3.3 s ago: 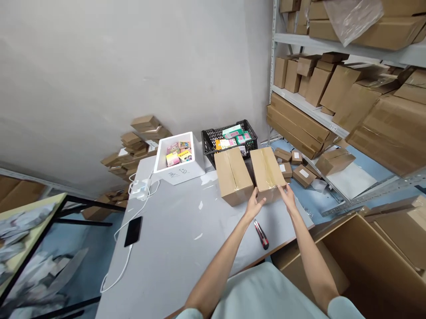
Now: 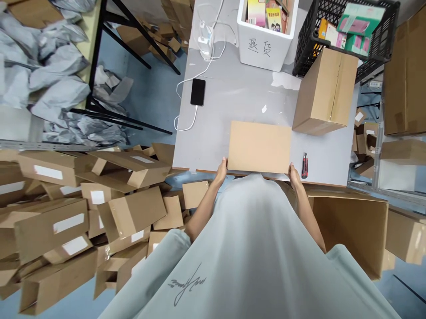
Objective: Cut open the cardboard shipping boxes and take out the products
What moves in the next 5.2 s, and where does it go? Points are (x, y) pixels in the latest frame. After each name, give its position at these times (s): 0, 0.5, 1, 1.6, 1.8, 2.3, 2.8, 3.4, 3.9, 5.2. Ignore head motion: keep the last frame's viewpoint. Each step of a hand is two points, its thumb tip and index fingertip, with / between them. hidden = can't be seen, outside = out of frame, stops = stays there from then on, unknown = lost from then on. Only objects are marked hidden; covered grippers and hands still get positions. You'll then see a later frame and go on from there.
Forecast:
taped cardboard box with white label: (260, 148) (259, 137) (262, 143) (260, 133) (260, 133) (258, 137) (255, 143) (255, 137) (257, 143) (251, 140)
plain taped cardboard box: (326, 92) (326, 92) (326, 92) (326, 92) (326, 92) (326, 92) (326, 92) (326, 92) (326, 92) (331, 102)
left hand: (224, 153)/(234, 157) (205, 139)/(225, 134) (212, 142)/(227, 141) (213, 144)/(229, 144) (214, 140)/(229, 140) (217, 140)/(229, 142) (215, 145)/(224, 146) (210, 138)/(225, 142) (225, 137)/(224, 135) (338, 130)/(343, 120)
right hand: (291, 160)/(281, 163) (308, 149)/(294, 147) (305, 154)/(294, 153) (295, 154)/(284, 154) (296, 150)/(286, 150) (295, 150)/(286, 150) (292, 156)/(283, 159) (289, 155)/(282, 155) (292, 145)/(291, 143) (339, 121)/(355, 121)

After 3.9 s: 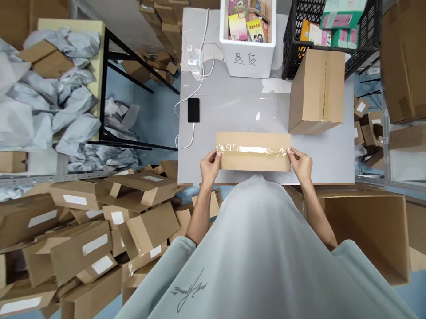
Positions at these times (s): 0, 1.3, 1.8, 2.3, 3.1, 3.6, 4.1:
plain taped cardboard box: (317, 91) (331, 97) (320, 95) (327, 87) (330, 76) stops
red and black utility knife: (308, 166) (308, 166) (308, 166) (308, 166) (302, 138) (248, 152) (232, 156)
left hand: (221, 151)/(221, 148) (336, 126)/(340, 115) (312, 105)/(311, 90) (313, 99)/(310, 91) (230, 150)/(221, 131) (227, 165)/(228, 141) (228, 164)/(228, 140)
right hand: (288, 150)/(288, 147) (337, 117)/(355, 114) (346, 106)/(346, 105) (319, 128)/(325, 129) (298, 148)/(300, 142) (252, 155)/(255, 144) (238, 158)/(238, 149)

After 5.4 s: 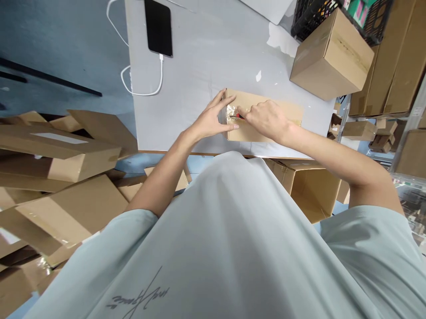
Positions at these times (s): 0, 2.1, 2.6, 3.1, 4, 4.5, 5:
taped cardboard box with white label: (264, 117) (280, 128) (278, 130) stops
red and black utility knife: (240, 115) (320, 128) (310, 131) (310, 127) (262, 144) (254, 136) (256, 143)
left hand: (239, 130)/(235, 96) (244, 134)/(237, 107) (252, 134)/(255, 101) (251, 134)/(250, 103) (254, 117)/(250, 109) stops
right hand: (245, 119)/(244, 111) (320, 129)/(316, 130) (308, 132)/(307, 131) (307, 129)/(308, 126) (265, 153)/(260, 137) (255, 159)/(254, 134) (265, 160)/(258, 139)

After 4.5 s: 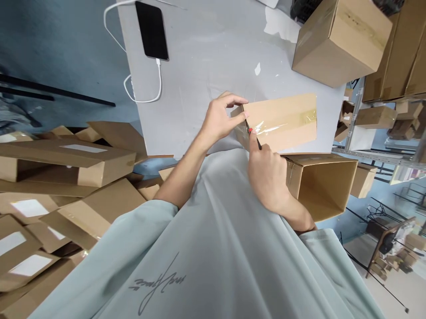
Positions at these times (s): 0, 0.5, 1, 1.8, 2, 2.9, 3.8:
taped cardboard box with white label: (278, 124) (277, 125) (277, 124) (280, 123) (275, 123) (264, 119) (255, 118)
red and black utility knife: (252, 135) (255, 142) (257, 146) (335, 127) (322, 133) (285, 142) (285, 131)
left hand: (249, 114)/(246, 106) (251, 114)/(246, 105) (252, 117)/(246, 104) (250, 113)/(244, 97) (247, 109)/(241, 93) (286, 116)/(285, 106) (284, 118)/(280, 112)
right hand: (256, 159)/(253, 132) (265, 159)/(258, 138) (262, 156)/(255, 139) (328, 140)/(336, 127) (322, 135)/(323, 130) (288, 147)/(285, 138) (286, 145)/(285, 132)

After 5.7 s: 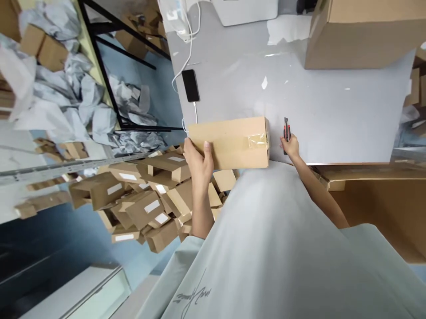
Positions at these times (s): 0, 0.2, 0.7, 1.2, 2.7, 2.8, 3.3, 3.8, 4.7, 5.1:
taped cardboard box with white label: (228, 144) (228, 144) (256, 139) (273, 134) (255, 138) (254, 138) (256, 139) (264, 138) (270, 135) (266, 137)
red and black utility knife: (286, 135) (294, 134) (316, 130) (321, 127) (251, 144) (250, 144) (246, 145) (255, 144) (251, 142) (250, 145)
left hand: (207, 143)/(190, 134) (202, 137)/(185, 131) (206, 135)/(213, 134) (239, 130)/(243, 133) (239, 150)/(241, 150) (239, 150)/(240, 150) (239, 150)/(240, 150) (238, 148)/(238, 149) (237, 149)/(237, 150) (237, 151)/(236, 152)

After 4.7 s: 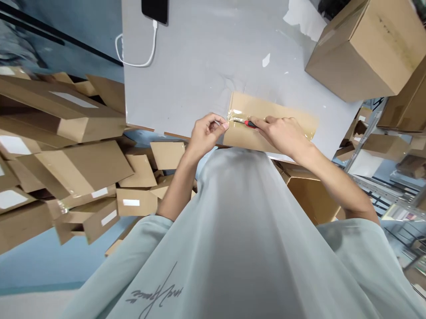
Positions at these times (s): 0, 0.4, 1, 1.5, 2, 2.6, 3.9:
taped cardboard box with white label: (269, 123) (265, 124) (267, 124) (266, 125) (269, 125) (267, 128) (244, 120)
red and black utility knife: (250, 123) (248, 126) (260, 127) (262, 130) (286, 134) (262, 132) (296, 132)
left hand: (227, 125)/(225, 127) (225, 128)/(223, 129) (225, 126)/(223, 128) (224, 128)/(224, 129) (228, 121)/(221, 127) (224, 124)/(219, 130) (184, 100)/(186, 100)
right hand: (257, 129)/(252, 119) (268, 135)/(252, 121) (271, 138)/(263, 120) (282, 140)/(268, 127) (302, 146)/(289, 131) (279, 137)/(264, 128) (294, 128)/(283, 128)

